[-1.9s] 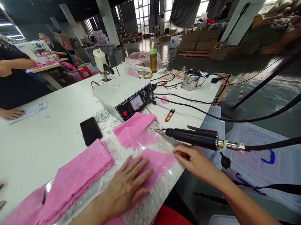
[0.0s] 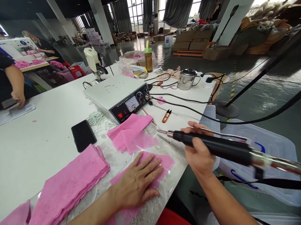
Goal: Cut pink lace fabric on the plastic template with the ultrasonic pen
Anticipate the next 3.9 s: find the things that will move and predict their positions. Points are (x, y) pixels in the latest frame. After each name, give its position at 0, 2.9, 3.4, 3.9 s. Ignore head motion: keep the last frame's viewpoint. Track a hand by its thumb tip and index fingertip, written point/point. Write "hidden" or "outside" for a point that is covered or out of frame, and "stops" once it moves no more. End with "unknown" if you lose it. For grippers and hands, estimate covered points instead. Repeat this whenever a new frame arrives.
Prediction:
black ultrasonic cutting pen: (217, 148) hidden (188, 204) hidden
left hand: (160, 195)/(165, 168) (130, 219)/(131, 218) (132, 224)/(132, 216) (129, 212)/(135, 205)

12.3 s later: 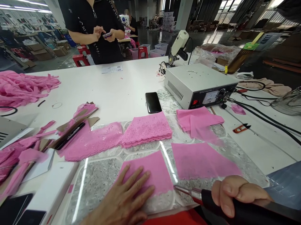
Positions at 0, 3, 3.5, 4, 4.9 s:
black ultrasonic cutting pen: (254, 212) hidden hidden hidden (149, 170)
left hand: (147, 215)/(155, 188) (93, 212)/(111, 208) (93, 213)/(112, 209) (94, 213)/(111, 209) (119, 198)/(129, 184)

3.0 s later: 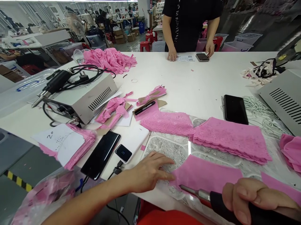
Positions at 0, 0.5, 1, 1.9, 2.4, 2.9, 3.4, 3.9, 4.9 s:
left hand: (158, 171)/(174, 180) (158, 172)/(174, 181) (158, 173)/(174, 180) (185, 178)/(196, 173) (185, 179)/(195, 174) (185, 179)/(195, 174) (181, 172)/(193, 171) (183, 174)/(193, 170) (183, 175)/(193, 170)

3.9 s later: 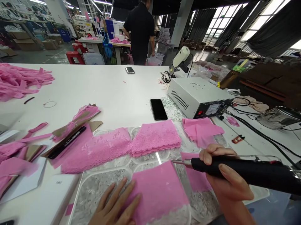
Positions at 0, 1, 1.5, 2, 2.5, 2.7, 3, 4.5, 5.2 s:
black ultrasonic cutting pen: (241, 171) (245, 172) (247, 179) (247, 180) (265, 195) (265, 197) (262, 196) (218, 172) (199, 176)
left hand: (132, 211)/(141, 196) (133, 211)/(141, 195) (132, 210)/(141, 195) (132, 211)/(141, 195) (131, 211)/(141, 196) (132, 212)/(140, 195) (131, 212)/(140, 196) outside/(137, 212) outside/(133, 223)
right hand: (221, 164)/(216, 156) (225, 164)/(219, 158) (228, 173)/(221, 164) (227, 173)/(221, 167) (249, 190)/(239, 179) (247, 191)/(236, 182) (245, 190)/(234, 182) (201, 167)/(197, 161) (185, 172)/(181, 165)

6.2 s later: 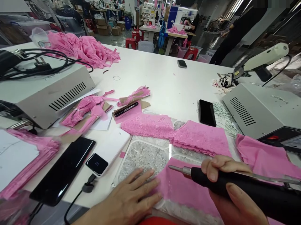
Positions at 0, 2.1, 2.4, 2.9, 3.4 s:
black ultrasonic cutting pen: (243, 190) (210, 202) (217, 206) outside outside
left hand: (148, 205)/(162, 196) (146, 215)/(156, 205) (145, 214)/(155, 205) (167, 202)/(181, 196) (236, 193)/(241, 191)
right hand: (229, 179)/(225, 171) (205, 203)/(200, 190) (208, 199)/(202, 189) outside outside

